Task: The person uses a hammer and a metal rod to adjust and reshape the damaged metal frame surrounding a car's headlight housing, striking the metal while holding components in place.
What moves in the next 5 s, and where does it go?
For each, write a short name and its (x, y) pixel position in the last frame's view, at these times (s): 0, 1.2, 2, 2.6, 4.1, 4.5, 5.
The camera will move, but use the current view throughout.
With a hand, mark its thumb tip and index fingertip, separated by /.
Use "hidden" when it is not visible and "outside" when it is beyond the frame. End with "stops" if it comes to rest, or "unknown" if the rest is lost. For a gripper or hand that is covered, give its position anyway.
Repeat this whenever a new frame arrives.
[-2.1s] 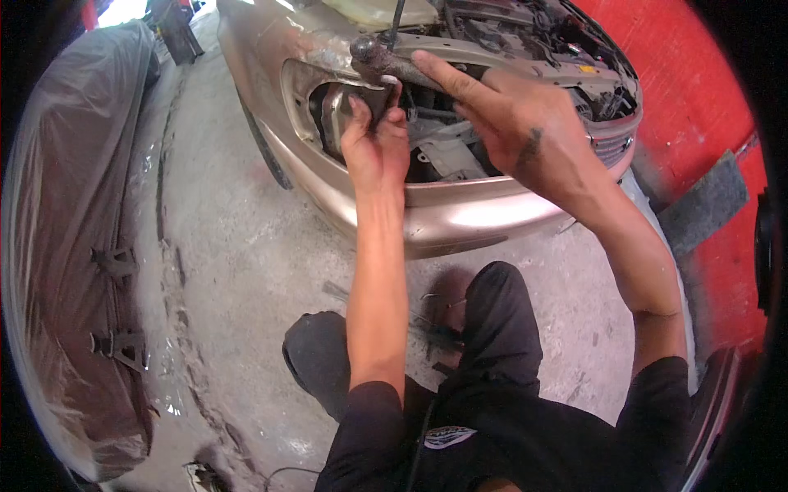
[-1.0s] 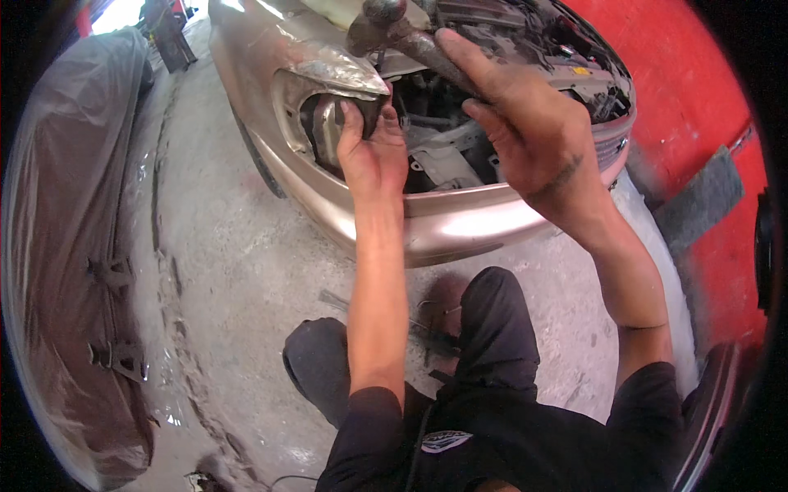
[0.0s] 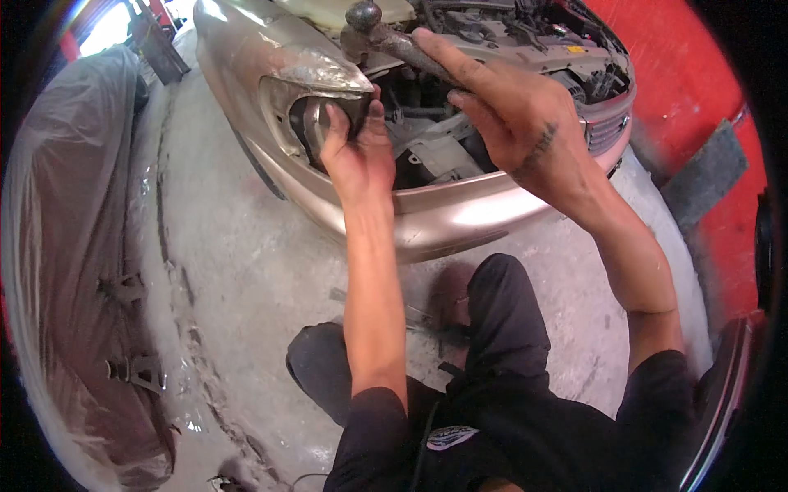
ball-peen hammer: (412, 54) (406, 68) (395, 69) (433, 63) (450, 71) (428, 68) (461, 106)
dark flat metal block (dolly): (355, 114) (348, 117) (370, 109) (357, 116) (409, 113) (387, 116) (364, 116)
left hand: (330, 107)/(332, 83) (325, 109)/(325, 87) (349, 106)/(353, 82) (329, 109)/(331, 87) (370, 117)/(413, 102) (365, 129)/(374, 107) (347, 116)/(340, 96)
right hand: (470, 104)/(425, 47) (461, 113)/(419, 52) (465, 115)/(406, 65) (491, 115)/(452, 52) (424, 91)/(429, 72) (416, 97)/(409, 66) (449, 138)/(441, 116)

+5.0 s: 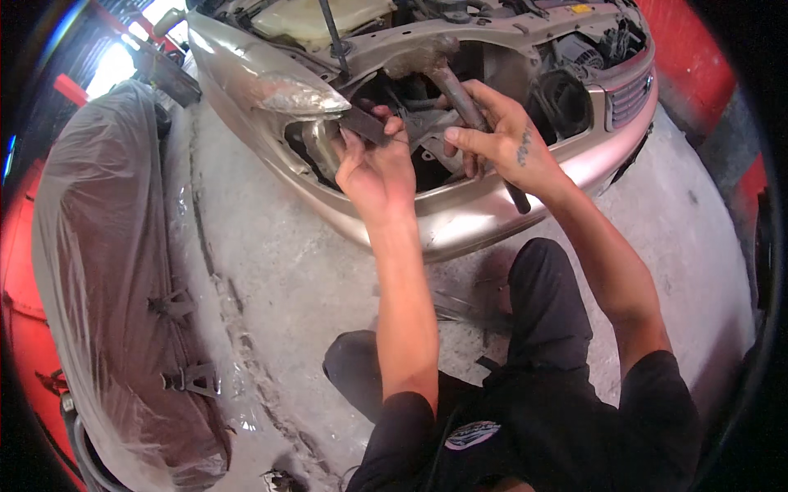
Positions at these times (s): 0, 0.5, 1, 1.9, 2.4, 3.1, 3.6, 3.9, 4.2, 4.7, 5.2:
ball-peen hammer: (459, 98) (460, 117) (456, 120) (454, 117) (457, 117) (462, 113) (461, 118) (461, 118) (460, 117) (356, 79) (359, 95)
dark flat metal block (dolly): (363, 124) (356, 123) (325, 132) (326, 125) (342, 125) (358, 125) stops
left hand: (345, 129)/(335, 109) (340, 133)/(334, 103) (312, 138)/(315, 107) (311, 132)/(324, 103) (309, 131)/(329, 103) (320, 122)/(329, 108) (324, 122)/(328, 112) (317, 127)/(326, 107) (317, 127)/(325, 106) (319, 121)/(326, 107) (317, 117)/(324, 105)
right hand: (450, 136)/(441, 112) (453, 148)/(445, 123) (460, 152)/(447, 124) (459, 151)/(447, 125) (457, 150)/(447, 118) (458, 145)/(450, 117) (458, 150)/(447, 118) (458, 150)/(448, 117) (457, 148)/(446, 116) (413, 123)/(345, 43) (436, 115)/(362, 79)

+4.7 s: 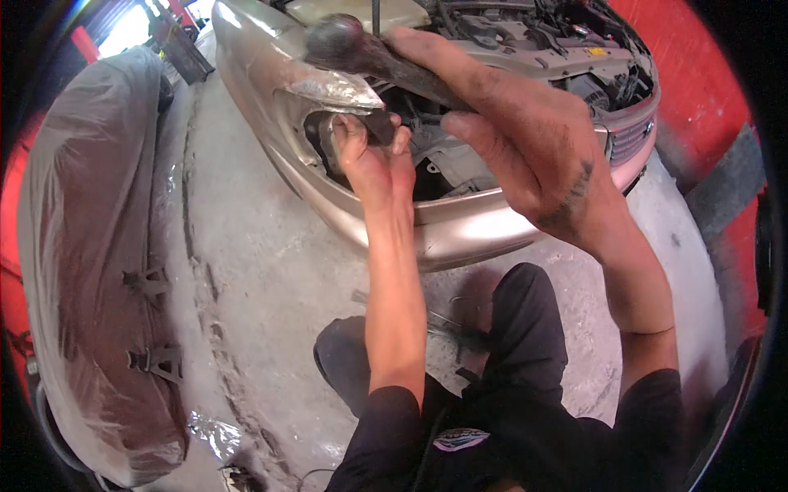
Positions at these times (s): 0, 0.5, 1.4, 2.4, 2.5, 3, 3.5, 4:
ball-peen hammer: (412, 76) (397, 94) (395, 71) (426, 72) (422, 75) (416, 78) (407, 68) (406, 85)
dark flat metal block (dolly): (377, 125) (379, 125) (383, 123) (382, 124) (383, 124) (388, 125) (386, 125) (391, 118)
left hand: (344, 112)/(351, 101) (343, 108)/(350, 98) (343, 109)/(354, 98) (347, 112)/(353, 102) (349, 111)/(355, 101) (354, 114)/(363, 98) (353, 116)/(360, 100) (357, 108)/(367, 93)
right hand: (452, 129)/(413, 41) (464, 127)/(405, 79) (471, 113)/(410, 66) (484, 100)/(432, 50) (483, 103)/(430, 53) (476, 104)/(419, 51) (481, 109)/(410, 27) (478, 110)/(414, 69)

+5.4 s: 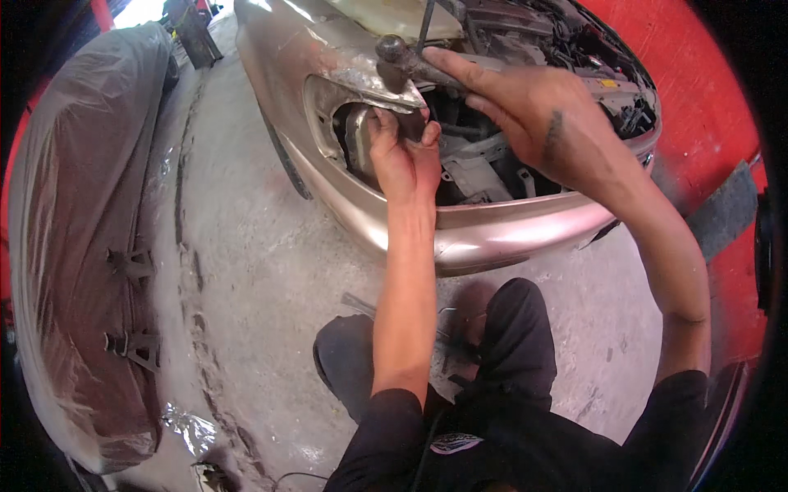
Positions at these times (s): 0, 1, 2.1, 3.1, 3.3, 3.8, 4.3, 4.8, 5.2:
ball-peen hammer: (437, 74) (412, 26) (433, 42) (412, 34) (422, 21) (419, 38) (419, 22) (426, 45) (414, 62)
left hand: (377, 107)/(384, 94) (380, 109)/(386, 92) (380, 105)/(397, 90) (378, 103)/(392, 89) (384, 104)/(401, 90) (383, 104)/(399, 90) (383, 101)/(396, 87) (383, 101)/(395, 85) (385, 103)/(400, 89)
right hand: (479, 100)/(438, 57) (468, 77)/(415, 21) (485, 82)/(439, 32) (468, 69)/(410, 1) (476, 73)/(425, 22) (474, 72)/(425, 23) (468, 65)/(415, 2) (475, 74)/(432, 31) (471, 76)/(425, 29)

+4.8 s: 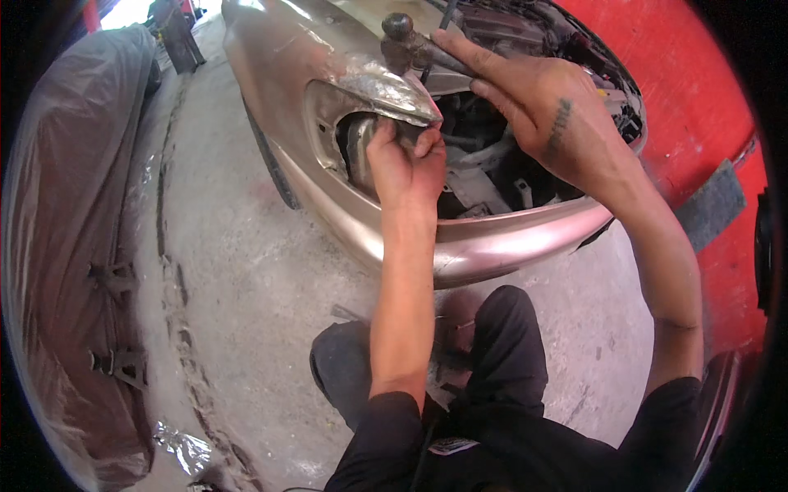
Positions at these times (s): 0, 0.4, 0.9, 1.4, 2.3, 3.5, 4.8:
ball-peen hammer: (443, 58) (433, 75) (441, 57) (432, 44) (448, 79) (468, 46) (487, 56)
right hand: (491, 91)/(451, 43) (490, 93)/(447, 42) (487, 94)/(444, 37) (480, 70)/(438, 27) (499, 103)/(460, 51) (509, 96)/(472, 39) (529, 107)/(497, 23)

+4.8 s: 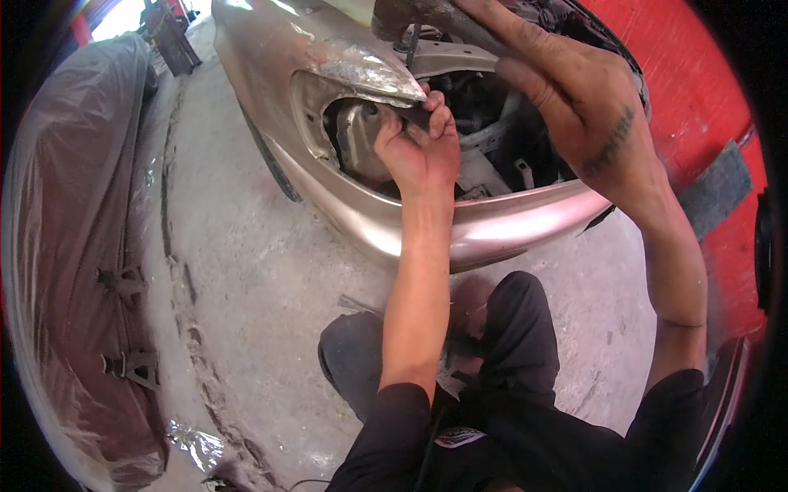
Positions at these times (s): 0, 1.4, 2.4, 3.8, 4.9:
ball-peen hammer: (465, 27) (444, 54) (424, 33) (416, 30) (399, 26)
left hand: (387, 106)/(401, 85) (382, 104)/(387, 86) (376, 104)/(378, 86) (376, 99)/(383, 82) (372, 96)/(375, 76)
right hand: (516, 78)/outside (502, 86)/(449, 28) (483, 76)/(430, 23) (480, 72)/(416, 19) (469, 60)/outside

